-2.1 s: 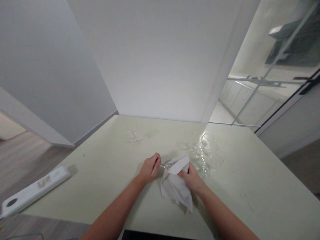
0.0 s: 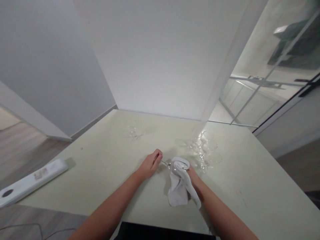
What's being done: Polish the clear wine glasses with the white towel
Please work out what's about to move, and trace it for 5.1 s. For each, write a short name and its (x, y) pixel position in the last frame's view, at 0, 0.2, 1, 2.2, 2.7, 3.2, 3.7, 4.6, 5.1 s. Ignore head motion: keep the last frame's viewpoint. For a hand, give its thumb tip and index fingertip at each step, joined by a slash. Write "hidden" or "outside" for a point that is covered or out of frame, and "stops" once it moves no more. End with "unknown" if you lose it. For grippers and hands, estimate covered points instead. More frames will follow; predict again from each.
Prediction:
white towel: (181, 183) (180, 181) hidden (174, 190) (172, 169) (176, 186) (182, 209) (181, 207) (164, 167)
clear wine glass: (173, 166) (173, 166) (172, 157) (164, 164) (161, 154) (161, 157) (164, 153) (194, 149) (194, 148)
left hand: (161, 156)/(161, 160) (160, 154)/(160, 159) (164, 159)/(166, 157) (162, 176)/(171, 158) (162, 160)/(159, 144) (167, 165)/(162, 146) (168, 157)/(162, 142) (196, 153)/(190, 147) (145, 136)/(133, 130)

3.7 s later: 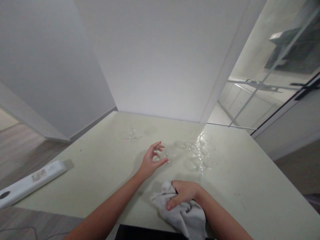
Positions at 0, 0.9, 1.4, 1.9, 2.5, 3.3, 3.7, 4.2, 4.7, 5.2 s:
white towel: (181, 211) (180, 209) (162, 169) (170, 169) (179, 170) (176, 175) (172, 169) (177, 171) (175, 177) (177, 177)
clear wine glass: (162, 155) (193, 150) (192, 150) hidden hidden hidden hidden hidden hidden hidden
clear wine glass: (132, 132) (132, 132) (132, 132) (136, 132) (172, 160) (172, 160) (170, 161) (172, 161) (174, 167) (175, 166)
left hand: (167, 159)/(161, 144) (194, 154)/(189, 149) (144, 137)/(132, 131) (143, 134)/(135, 129) (172, 167)/(174, 158) (166, 156)/(164, 161) (163, 147)/(163, 156) (161, 144)/(161, 153) (166, 150)/(165, 160) (165, 152)/(168, 158)
right hand: (170, 213)/(167, 205) (169, 205)/(168, 200) (175, 169)/(166, 168) unknown

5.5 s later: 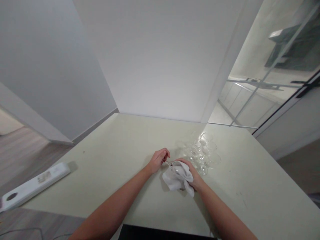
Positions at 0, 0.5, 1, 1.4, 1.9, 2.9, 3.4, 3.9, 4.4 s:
white towel: (178, 178) (181, 169) (187, 163) (176, 180) (174, 187) (178, 198) (173, 172) (176, 178) (178, 196)
clear wine glass: (176, 167) (176, 158) (182, 155) (173, 159) (173, 161) (175, 163) (164, 150) (175, 163) (179, 153)
left hand: (166, 151)/(169, 158) (163, 145)/(165, 152) (176, 160)/(173, 164) (172, 166)/(170, 155) (167, 167)/(174, 151) (168, 168)/(179, 155) (165, 150)/(165, 140) (181, 175)/(180, 154) (181, 159)/(174, 144)
right hand: (177, 173)/(175, 164) (182, 159)/(179, 158) (182, 162)/(180, 158) (171, 173)/(169, 171) (173, 176)/(168, 170) (170, 179)/(168, 182) (177, 163)/(174, 157) (174, 164)/(171, 163) (177, 197)/(172, 194)

